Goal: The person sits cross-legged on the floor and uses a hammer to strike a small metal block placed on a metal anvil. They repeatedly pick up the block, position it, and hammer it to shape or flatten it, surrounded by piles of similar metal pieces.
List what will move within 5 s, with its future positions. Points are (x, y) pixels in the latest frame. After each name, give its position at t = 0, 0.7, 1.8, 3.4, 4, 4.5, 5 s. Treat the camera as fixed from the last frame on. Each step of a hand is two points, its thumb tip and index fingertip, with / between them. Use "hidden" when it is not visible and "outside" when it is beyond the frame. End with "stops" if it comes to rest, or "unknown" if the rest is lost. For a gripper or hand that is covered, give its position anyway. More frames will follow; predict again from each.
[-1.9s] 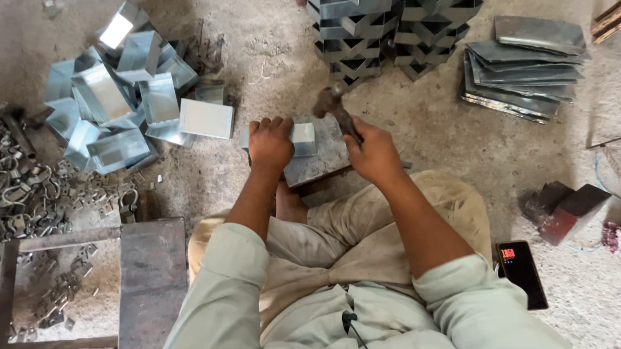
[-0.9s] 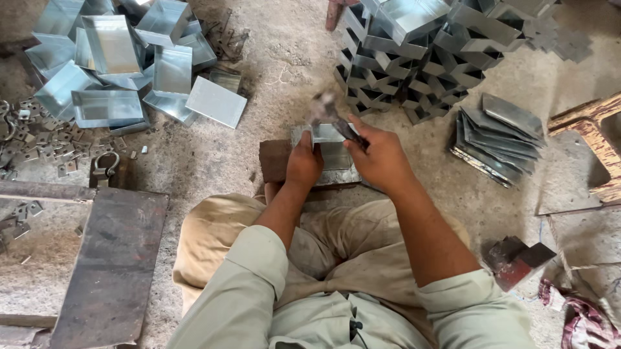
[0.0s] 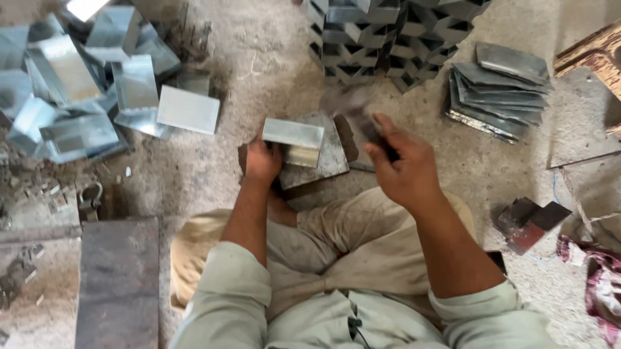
ball-peen hammer: (364, 121) (427, 114) (359, 134) (359, 141) (445, 117) (359, 145) (366, 137)
galvanized sheet-metal tray: (293, 142) (287, 140) (284, 143) (279, 157) (289, 152) (298, 148) (299, 149)
left hand: (275, 139)/(268, 118) (284, 133)/(290, 129) (304, 137)/(279, 117) (267, 178)/(264, 118) (287, 141)/(294, 132) (295, 141)/(302, 133) (294, 145)/(301, 132)
right hand: (366, 145)/(376, 116) (407, 142)/(430, 116) (356, 150)/(360, 134) (360, 159)/(365, 145) (426, 142)/(450, 122) (364, 161)/(371, 140) (367, 158)/(375, 138)

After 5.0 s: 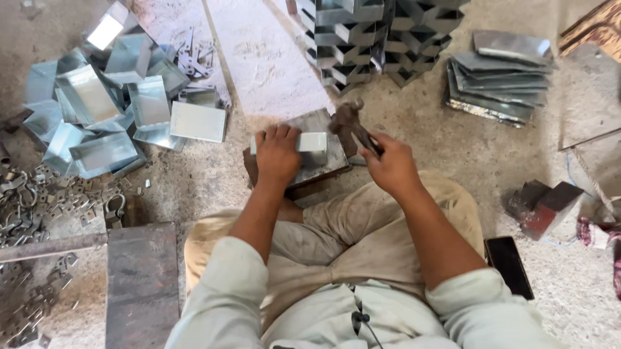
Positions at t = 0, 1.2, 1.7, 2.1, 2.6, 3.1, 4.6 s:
ball-peen hammer: (358, 131) (379, 104) (382, 116) (466, 97) (330, 132) (336, 130) (343, 161)
galvanized sheet-metal tray: (296, 148) (291, 142) (296, 142) (285, 124) (293, 126) (298, 124) (94, 57)
left hand: (291, 145)/(297, 132) (284, 141)/(293, 126) (307, 164)/(290, 122) (305, 161)/(255, 106) (311, 157)/(262, 109) (310, 155)/(262, 109) (123, 92)/(86, 61)
right hand: (362, 152)/(367, 132) (372, 122)/(381, 99) (378, 138)/(388, 116) (448, 127)/(465, 113) (353, 148)/(357, 139) (346, 154)/(348, 127) (343, 165)/(347, 146)

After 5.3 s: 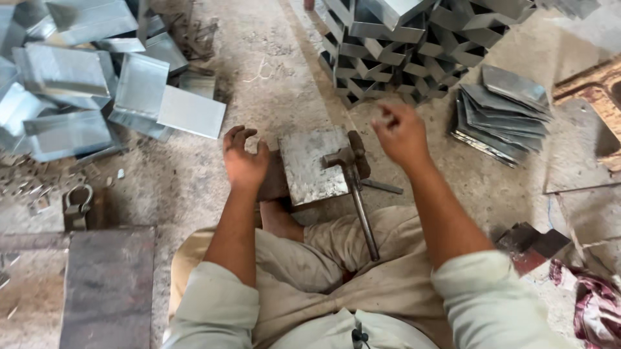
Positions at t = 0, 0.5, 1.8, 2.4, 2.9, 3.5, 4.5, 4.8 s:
ball-peen hammer: (353, 189) (353, 189) (484, 151) (371, 161) (449, 157) (426, 157) (369, 171) (423, 156)
galvanized sheet-metal tray: (396, 9) (385, 5) (300, 169) (297, 168) (297, 165) (298, 165) (313, 170) (309, 152)
left hand: (261, 142)/(254, 132) (260, 133)/(254, 127) (307, 161)/(312, 154) (306, 161)/(310, 152) (308, 156)/(311, 148) (309, 155)/(312, 147) (316, 200)/(304, 141) (327, 185)/(276, 128)
right hand: (373, 123)/(380, 106) (393, 19)/outside (447, 166)/(453, 154) (373, 174)/(382, 151) (426, 163)/(453, 138) (404, 162)/(408, 155) (365, 182)/(364, 166) (415, 182)/(423, 171)

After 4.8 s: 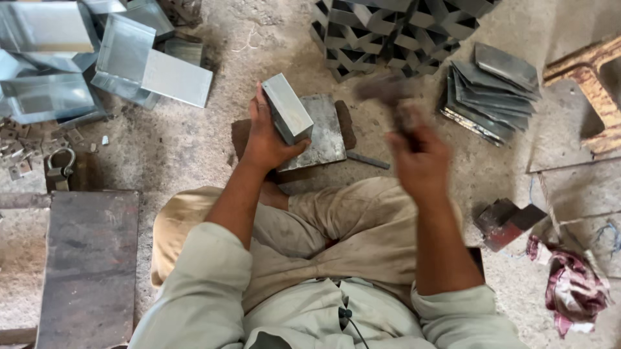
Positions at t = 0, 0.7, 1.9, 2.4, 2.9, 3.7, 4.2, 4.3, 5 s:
ball-peen hammer: (400, 114) (430, 128) (394, 110) (378, 126) (365, 135) (364, 160) (368, 158) (371, 157) (346, 129)
galvanized sheet-metal tray: (287, 109) (288, 105) (290, 125) (292, 115) (291, 109) (280, 146) (292, 139) (292, 136) (279, 122)
left hand: (308, 145)/(256, 84) (305, 140)/(254, 84) (290, 156)/(276, 94) (301, 151)/(262, 90) (305, 145)/(258, 86) (273, 172)/(273, 115) (278, 135)/(258, 115) (270, 122)/(269, 117) (282, 122)/(289, 115)
right hand: (392, 142)/(401, 131) (405, 164)/(419, 143) (380, 131)/(404, 100) (376, 146)/(385, 121) (364, 153)/(371, 137) (353, 159)/(358, 161) (356, 158)/(360, 159) (359, 160)/(363, 161) (360, 142)/(366, 118)

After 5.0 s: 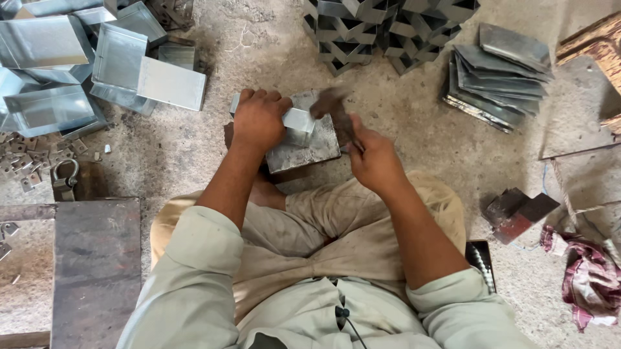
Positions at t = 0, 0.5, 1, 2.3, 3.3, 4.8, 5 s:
ball-peen hammer: (342, 121) (338, 124) (411, 113) (355, 122) (386, 123) (383, 107) (328, 116)
galvanized sheet-metal tray: (277, 117) (279, 119) (279, 120) (285, 124) (296, 101) (266, 142) (257, 144)
left hand: (279, 117)/(287, 109) (280, 113)/(286, 108) (280, 111)/(284, 106) (292, 156)/(272, 98) (305, 141)/(260, 82) (263, 133)/(262, 132) (256, 138)/(254, 133)
right hand: (357, 135)/(361, 109) (350, 143)/(351, 129) (385, 119)/(390, 110) (357, 140)/(365, 119) (377, 140)/(376, 140) (363, 122)/(367, 119) (325, 137)/(332, 112)

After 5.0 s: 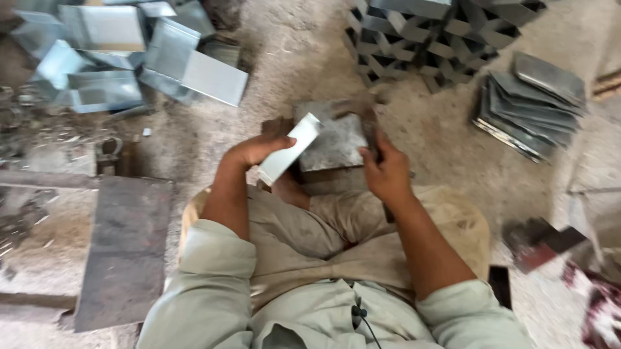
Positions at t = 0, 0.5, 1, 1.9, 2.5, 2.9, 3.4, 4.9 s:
ball-peen hammer: (369, 131) (369, 151) (360, 147) (360, 147) (362, 159) (436, 107) (368, 132) (375, 132)
galvanized sheet-metal tray: (288, 149) (178, 3) outside outside stops
galvanized sheet-metal tray: hidden outside outside outside (290, 110) (305, 140) stops
left hand: (294, 143)/(291, 138) (189, 33)/outside (292, 110)/(277, 92) (292, 91)/(285, 80) (277, 127)/(274, 112) (292, 134)/(299, 121) (302, 132)/(308, 126) (304, 132)/(306, 121)
right hand: (362, 151)/(373, 128) (363, 165)/(374, 142) (375, 148)/(388, 132) outside (361, 181)/(383, 157) (413, 157)/(446, 133) (370, 152)/(377, 129) (396, 153)/(406, 132)

